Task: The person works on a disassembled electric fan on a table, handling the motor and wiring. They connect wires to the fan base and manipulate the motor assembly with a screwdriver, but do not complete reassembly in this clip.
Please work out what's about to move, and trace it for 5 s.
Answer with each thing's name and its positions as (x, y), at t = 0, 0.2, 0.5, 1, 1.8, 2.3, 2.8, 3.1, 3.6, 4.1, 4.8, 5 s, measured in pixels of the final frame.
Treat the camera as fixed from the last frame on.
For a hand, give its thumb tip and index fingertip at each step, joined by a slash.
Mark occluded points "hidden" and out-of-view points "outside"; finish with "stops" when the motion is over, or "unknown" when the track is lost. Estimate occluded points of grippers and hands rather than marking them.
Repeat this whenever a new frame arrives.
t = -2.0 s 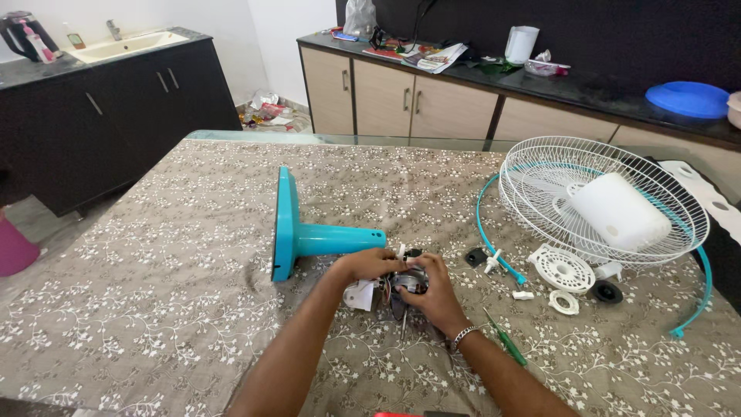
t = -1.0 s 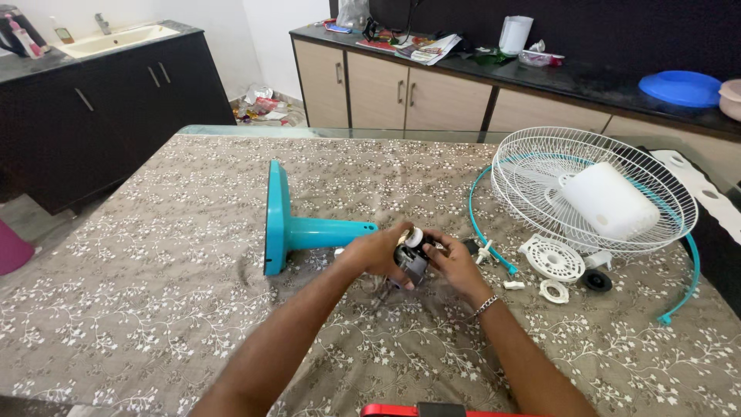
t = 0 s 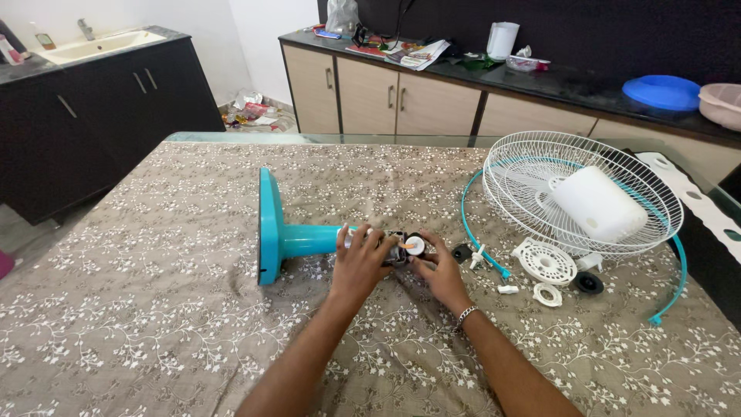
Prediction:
fan motor assembly with white bracket: (402, 249) (396, 249) (397, 248) (399, 246) (403, 256) (410, 250) (409, 254) (410, 257) stops
left hand: (389, 273)/(392, 240) (389, 276)/(388, 239) (386, 266)/(390, 248) (396, 266)/(390, 259) (408, 265)/(406, 255) (410, 267)/(403, 256) (405, 251)/(402, 248) (406, 251)/(402, 248) (407, 267)/(411, 255) (404, 264)/(406, 257) (408, 273)/(405, 257) (408, 272)/(406, 256)
right hand: (413, 261)/(422, 235) (407, 267)/(416, 239) (411, 260)/(417, 236) (408, 260)/(418, 228) (413, 276)/(411, 247) (419, 266)/(419, 242) (416, 264)/(425, 240) (419, 269)/(423, 242) (421, 272)/(418, 240) (415, 276)/(415, 245) (412, 280)/(419, 250) (414, 280)/(421, 250)

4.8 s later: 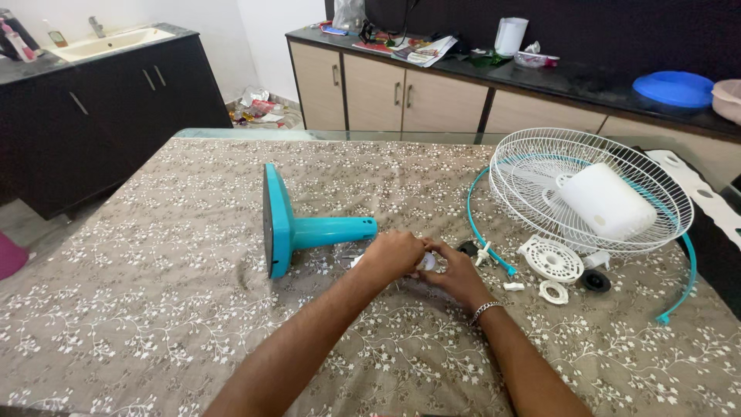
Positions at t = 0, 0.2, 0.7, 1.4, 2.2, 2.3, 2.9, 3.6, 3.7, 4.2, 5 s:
right hand: (417, 275)/(424, 245) (420, 276)/(427, 245) (492, 244)/(493, 237) (485, 250)/(482, 243) (474, 256)/(474, 249) (477, 254)/(476, 247) (482, 261)/(483, 257) (474, 241)/(478, 238) (481, 242)/(484, 239) (504, 253)/(499, 247) (486, 261)/(491, 257)

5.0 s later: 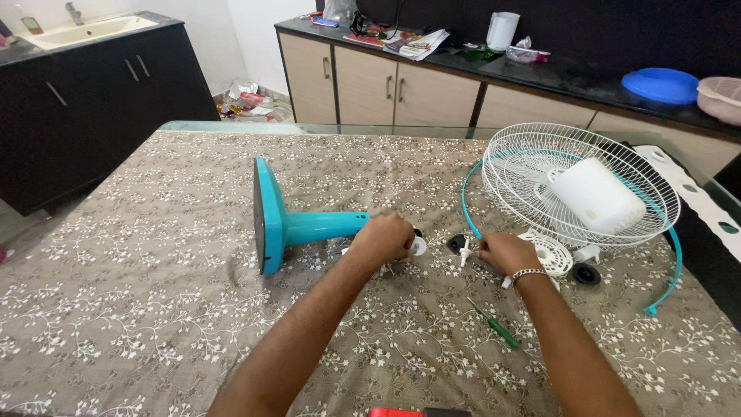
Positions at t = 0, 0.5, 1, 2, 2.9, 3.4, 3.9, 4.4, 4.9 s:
right hand: (480, 256)/(485, 253) (486, 251)/(485, 250) (487, 256)/(484, 252) (446, 242)/(443, 240) (431, 253)/(425, 250) (430, 251)/(425, 246) (428, 255)/(425, 250) stops

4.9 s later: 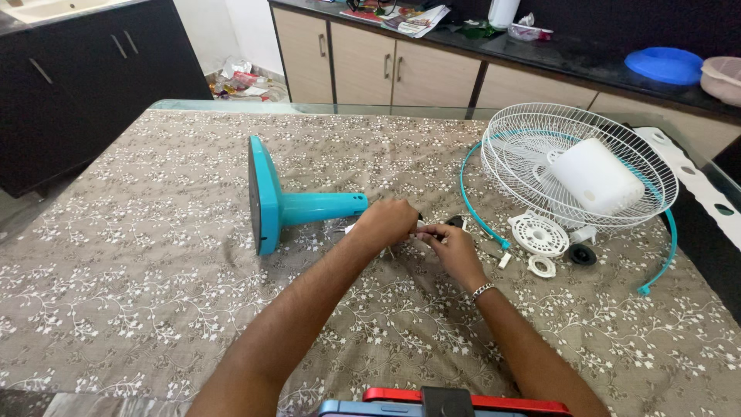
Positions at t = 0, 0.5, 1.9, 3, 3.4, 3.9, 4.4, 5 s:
green screwdriver: (490, 306) (490, 306) (490, 306) (490, 306) (494, 309) (454, 224) (447, 218) (438, 225)
right hand: (422, 238)/(420, 234) (417, 239)/(418, 230) (414, 241)/(422, 231) (440, 224)/(449, 227) (486, 313)/(497, 297) (454, 230)/(451, 218) (446, 216)/(444, 212) (427, 229)/(437, 220)

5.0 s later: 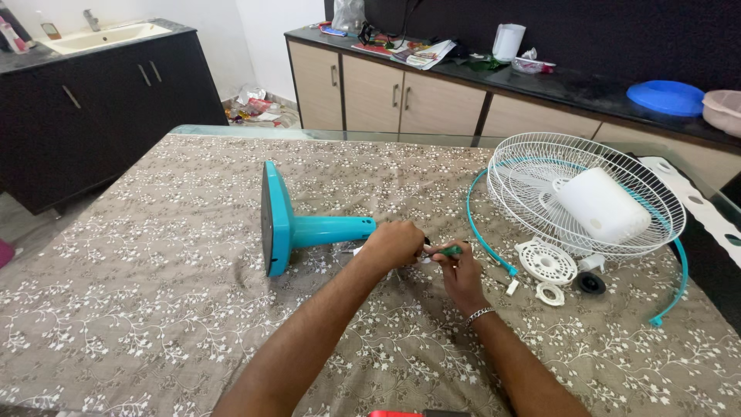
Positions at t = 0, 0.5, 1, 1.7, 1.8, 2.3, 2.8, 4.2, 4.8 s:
right hand: (435, 254)/(445, 245) (431, 256)/(435, 239) (431, 256)/(429, 244) (438, 256)/(434, 241) (433, 257)/(433, 243) (429, 262)/(430, 248) stops

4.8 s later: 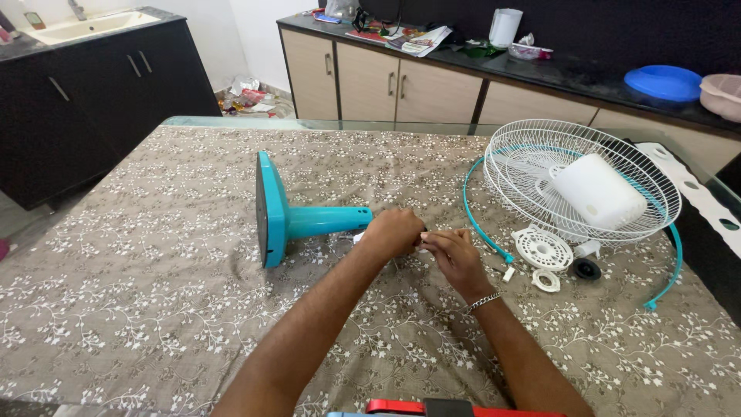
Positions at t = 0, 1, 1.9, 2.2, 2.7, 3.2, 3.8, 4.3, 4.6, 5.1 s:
fan motor assembly with white bracket: (415, 239) (407, 240) (396, 240) (392, 249) (390, 252) (385, 249) (383, 252) (380, 259) (389, 262) (412, 251)
left hand: (413, 246)/(409, 238) (409, 257)/(412, 244) (337, 221)/(361, 219) (331, 225)/(356, 216) (323, 235)/(350, 232) (350, 234)/(349, 236) (336, 223)/(353, 228) (349, 234)/(351, 232) (362, 233)/(363, 228) (397, 209)/(392, 208)
right hand: (429, 247)/(427, 239) (419, 266)/(427, 224) (414, 259)/(417, 232) (415, 272)/(409, 244) (415, 277)/(415, 231) (405, 270)/(409, 232) (407, 260)/(410, 239) (407, 260)/(412, 249) (408, 262)/(413, 236) (422, 251)/(428, 231)

